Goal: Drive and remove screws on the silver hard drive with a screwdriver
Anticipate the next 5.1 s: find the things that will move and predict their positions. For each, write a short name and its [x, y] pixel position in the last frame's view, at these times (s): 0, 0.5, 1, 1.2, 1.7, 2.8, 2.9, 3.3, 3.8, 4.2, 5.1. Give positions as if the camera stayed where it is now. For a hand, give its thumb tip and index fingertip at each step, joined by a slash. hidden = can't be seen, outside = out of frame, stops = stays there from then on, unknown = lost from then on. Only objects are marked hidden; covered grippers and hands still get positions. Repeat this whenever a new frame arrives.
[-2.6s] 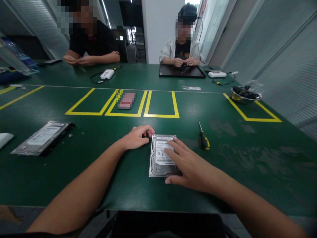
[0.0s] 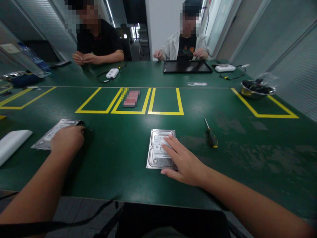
small silver screw: hidden hidden hidden hidden [149, 114] [174, 130] stops
left hand: [84, 133]/[84, 130] [85, 134]/[83, 133] [91, 130]/[85, 132] [100, 123]/[95, 126] [151, 118]/[149, 121] [173, 129]/[174, 130] [173, 129]/[174, 130] [174, 130]/[176, 131] [175, 131]/[176, 131] [176, 132]/[176, 131] [167, 133]/[168, 129]
right hand: [163, 173]/[162, 146] [164, 173]/[162, 146] [164, 174]/[162, 147] [165, 175]/[162, 147] [166, 174]/[163, 147] [168, 175]/[165, 147] [168, 175]/[165, 147] [168, 175]/[164, 147] [168, 175]/[164, 147] [168, 175]/[164, 147] [180, 148]/[179, 150]

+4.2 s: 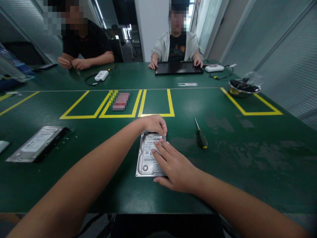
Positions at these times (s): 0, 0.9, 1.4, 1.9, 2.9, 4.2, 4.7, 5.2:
black and yellow screwdriver: [201, 135] [201, 135] [199, 133] [201, 133] [203, 101] [174, 115] [174, 115] [172, 115]
left hand: [164, 135]/[165, 134] [155, 136]/[156, 132] [154, 137]/[157, 136] [154, 137]/[156, 137] [150, 137]/[152, 135] [153, 136]/[151, 131] stops
right hand: [155, 181]/[152, 152] [167, 152]/[167, 154] [197, 139]/[199, 136] [201, 138]/[202, 134] [216, 84]/[208, 90] [173, 114]/[178, 99] [172, 115]/[176, 100] [169, 115]/[173, 98]

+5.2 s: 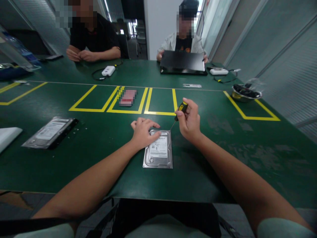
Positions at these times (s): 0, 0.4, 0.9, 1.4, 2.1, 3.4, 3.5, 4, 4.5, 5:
left hand: [160, 132]/[159, 128] [160, 132]/[158, 128] [160, 132]/[158, 128] [160, 132]/[158, 127] [160, 132]/[157, 127] [160, 132]/[157, 128] [160, 132]/[157, 129] [160, 132]/[158, 128] [167, 133]/[168, 126] [169, 134]/[171, 125]
right hand: [178, 113]/[183, 98] [175, 109]/[177, 102] [176, 109]/[173, 103] [176, 110]/[174, 101] [176, 110]/[175, 105] [177, 109]/[171, 102] [179, 108]/[171, 102] [180, 107]/[174, 105] [180, 108]/[175, 106] [179, 110]/[175, 107]

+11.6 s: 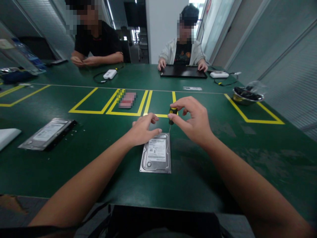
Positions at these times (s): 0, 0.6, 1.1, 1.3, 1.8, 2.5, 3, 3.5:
black and yellow screwdriver: [172, 118] [171, 117] [172, 118] [173, 117] [178, 113] [180, 120] [182, 139] [184, 138]
left hand: [161, 130]/[158, 122] [153, 142]/[149, 126] [153, 144]/[150, 126] [154, 145]/[151, 129] [153, 145]/[147, 128] [150, 176]/[145, 162] [152, 174]/[150, 160] [154, 169]/[149, 157]
right hand: [171, 115]/[170, 109] [173, 114]/[169, 106] [172, 114]/[170, 107] [173, 113]/[172, 105] [175, 113]/[173, 107] [178, 126]/[176, 126] [183, 145]/[178, 145] [183, 144]/[180, 143]

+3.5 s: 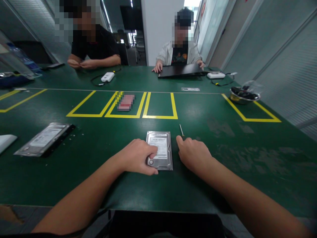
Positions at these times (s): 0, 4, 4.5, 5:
small silver screw: [46, 166] hidden [106, 145] [144, 130]
right hand: [183, 146]/[181, 144] [157, 169]/[161, 158] [156, 168]/[160, 158] [156, 167]/[156, 155]

